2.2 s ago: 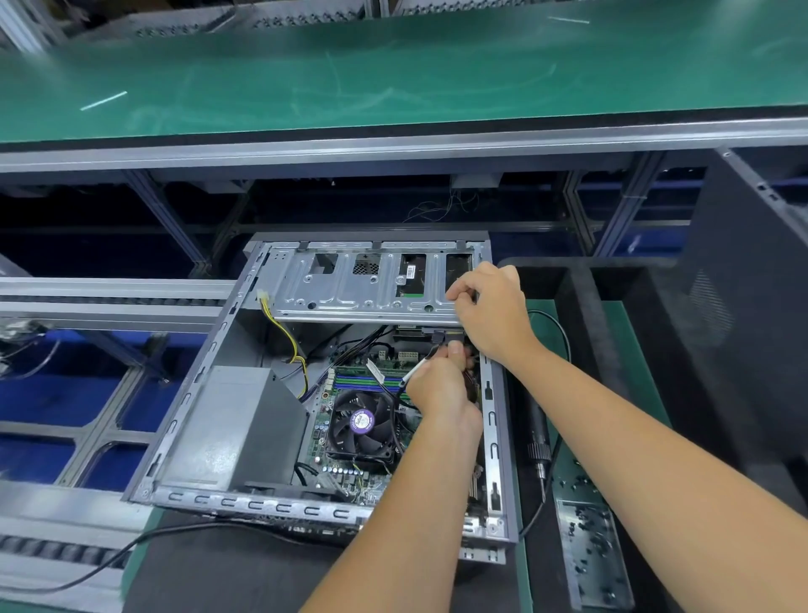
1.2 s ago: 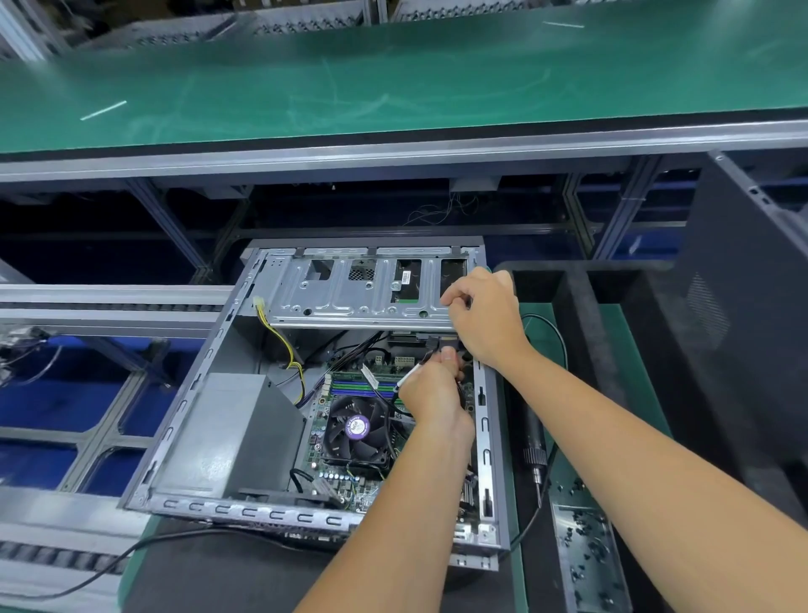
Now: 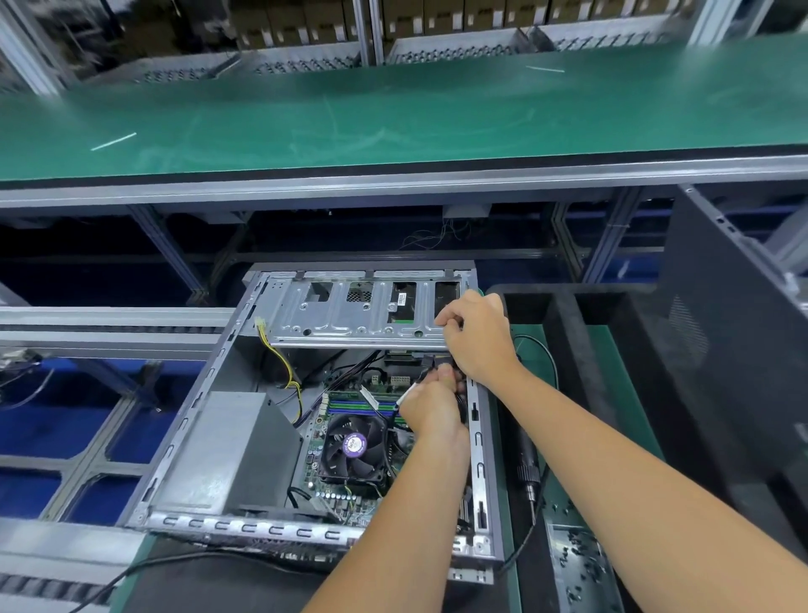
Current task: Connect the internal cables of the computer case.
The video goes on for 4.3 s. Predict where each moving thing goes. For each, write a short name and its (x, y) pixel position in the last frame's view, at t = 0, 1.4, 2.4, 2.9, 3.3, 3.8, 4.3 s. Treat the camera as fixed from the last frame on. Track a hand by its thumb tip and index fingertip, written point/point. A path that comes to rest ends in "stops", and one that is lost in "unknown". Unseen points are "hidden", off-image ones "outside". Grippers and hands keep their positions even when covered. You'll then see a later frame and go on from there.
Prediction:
left hand: (457, 376)/(458, 375) (448, 376)/(461, 380) (401, 357)/(396, 369) (428, 367)/(430, 380) (429, 368)/(437, 381) (430, 363)/(438, 371) (410, 355)/(408, 383)
right hand: (457, 315)/(435, 324) (457, 317)/(438, 319) (427, 369)/(442, 342) (434, 362)/(444, 353) (437, 359)/(448, 360) (444, 359)/(454, 355) (429, 367)/(440, 350)

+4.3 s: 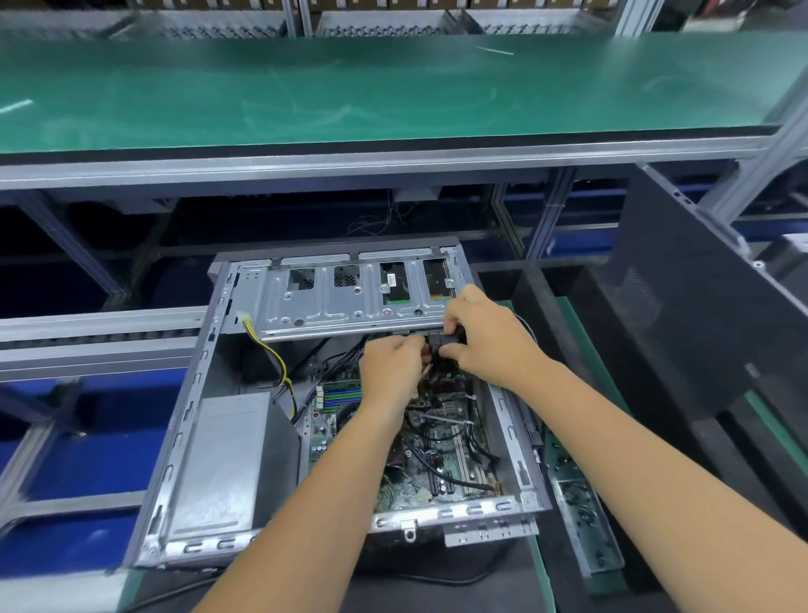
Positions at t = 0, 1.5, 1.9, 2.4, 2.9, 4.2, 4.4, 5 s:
black cable bundle with connectors: (432, 364) (413, 400) (409, 391) (406, 342) (408, 333) (390, 366) (391, 368) (380, 378)
left hand: (418, 338)/(423, 365) (399, 414)/(410, 403) (392, 374)/(406, 376) (376, 328)/(391, 316) (383, 307)/(392, 296) (397, 344)/(397, 323) (401, 343)/(398, 326) (387, 332)/(390, 332)
right hand: (438, 347)/(450, 329) (443, 422)/(425, 392) (430, 370)/(394, 359) (411, 334)/(400, 327) (403, 349)/(388, 323) (401, 331)/(396, 326) stops

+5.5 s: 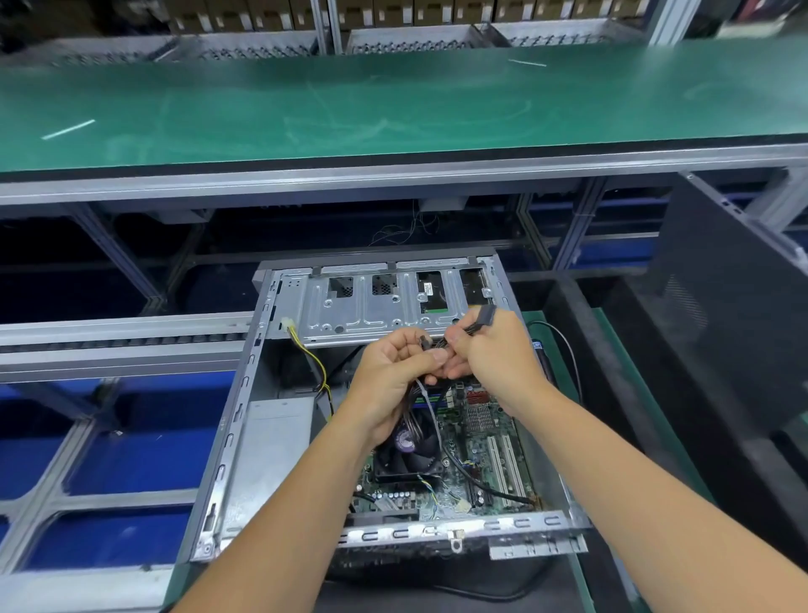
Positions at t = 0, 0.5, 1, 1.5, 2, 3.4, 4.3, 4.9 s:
black cable bundle with connectors: (423, 383) (421, 380) (421, 385) (431, 390) (449, 379) (466, 403) (469, 441) (460, 415)
left hand: (446, 357)/(434, 348) (445, 353)/(439, 343) (444, 357)/(431, 343) (454, 367)/(440, 369) (455, 390)/(433, 391) (475, 398)/(482, 390) (410, 349)/(409, 356) (424, 373)/(413, 368)
right hand: (450, 329)/(451, 338) (454, 325)/(451, 333) (430, 336)/(434, 344) (450, 321)/(446, 331) (478, 299)/(459, 316) (455, 321)/(456, 331) (491, 362)/(482, 328) (486, 351)/(501, 336)

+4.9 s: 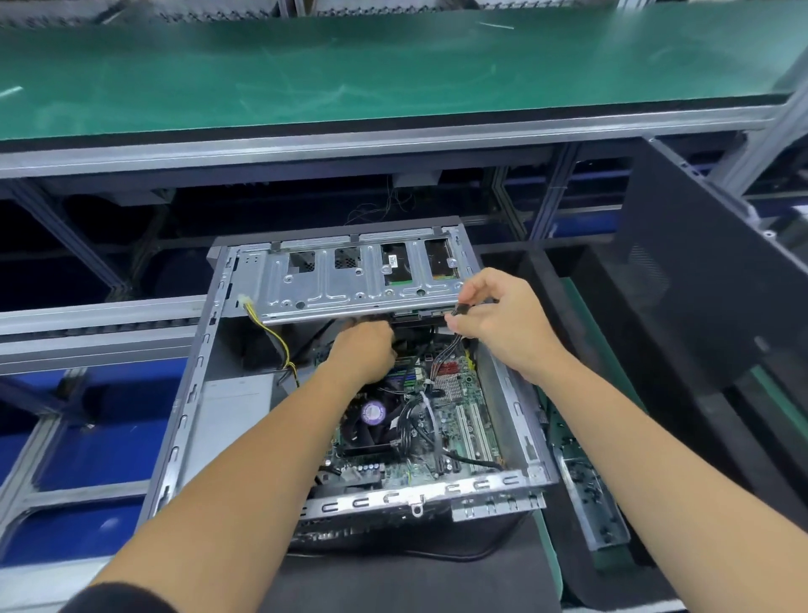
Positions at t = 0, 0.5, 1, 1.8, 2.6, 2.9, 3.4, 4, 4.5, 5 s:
black cable bundle with connectors: (425, 386) (416, 372) (417, 373) (411, 377) (417, 404) (419, 419) (420, 423) (423, 421) (417, 414) (415, 408)
left hand: (391, 347)/(381, 342) (380, 333)/(374, 336) (377, 335)/(377, 343) (361, 327)/(361, 343) (387, 345)/(379, 355) (404, 346)/(393, 356) (420, 348)/(408, 359) (420, 347)/(422, 349) (394, 345)/(393, 361) (384, 342)/(373, 349)
right hand: (448, 320)/(462, 303) (443, 317)/(456, 306) (449, 319)/(457, 310) (448, 320)/(457, 312) (473, 368)/(465, 362) (471, 391)/(455, 397) (472, 413)/(449, 402) (471, 401)/(450, 404) (459, 386)/(425, 375) (462, 385)/(429, 376)

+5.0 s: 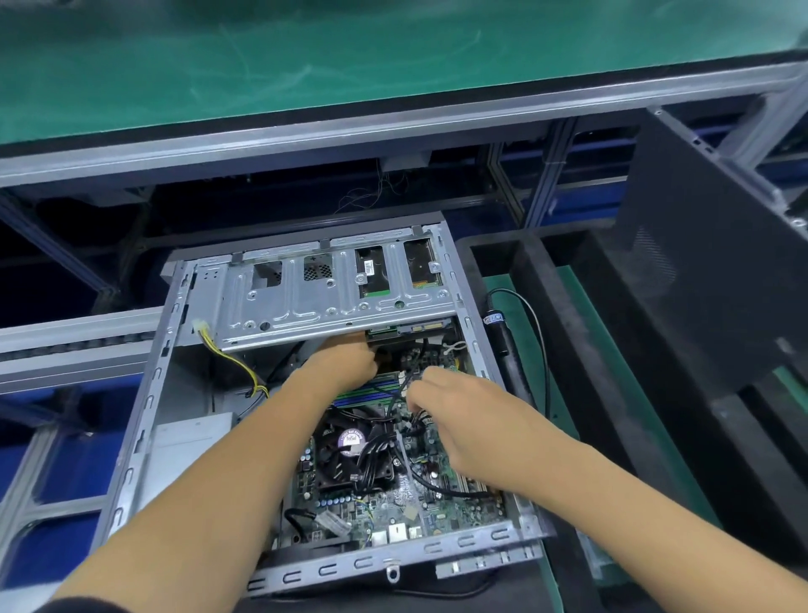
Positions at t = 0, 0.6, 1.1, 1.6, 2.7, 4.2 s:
black cable bundle with connectors: (399, 432) (400, 429) (398, 427) (395, 412) (399, 419) (386, 404)
left hand: (366, 355)/(356, 361) (376, 352)/(369, 365) (372, 349)/(370, 362) (373, 356)/(367, 370) (368, 357)/(361, 368) (334, 227)/(355, 233)
right hand: (447, 413)/(409, 404) (441, 407)/(407, 400) (444, 405)/(408, 398) (413, 358)/(408, 329) (424, 338)/(412, 338) (466, 321)/(440, 326)

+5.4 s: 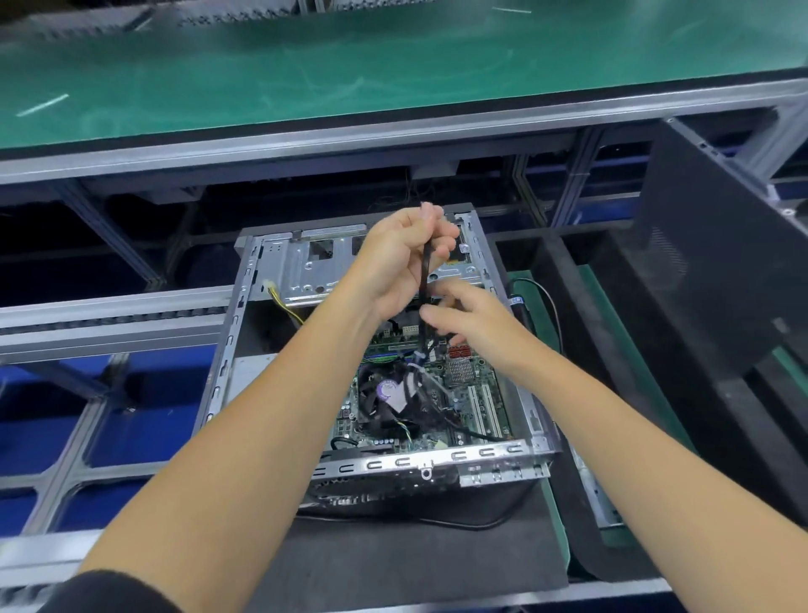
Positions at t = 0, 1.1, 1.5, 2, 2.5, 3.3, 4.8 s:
black cable bundle with connectors: (422, 354) (418, 343) (439, 360) (435, 364) (426, 366) (408, 363) (411, 366)
left hand: (432, 205)/(443, 214) (419, 288)/(430, 300) (442, 309)/(455, 301) (441, 306)/(445, 311) (426, 309)/(430, 318) (421, 320)/(427, 323) (426, 321)/(432, 324)
right hand: (419, 310)/(415, 302) (431, 330)/(451, 351) (440, 356)/(436, 335) (456, 336)/(433, 335) (465, 276)/(448, 305) (440, 326)/(421, 320) (447, 320)/(429, 313)

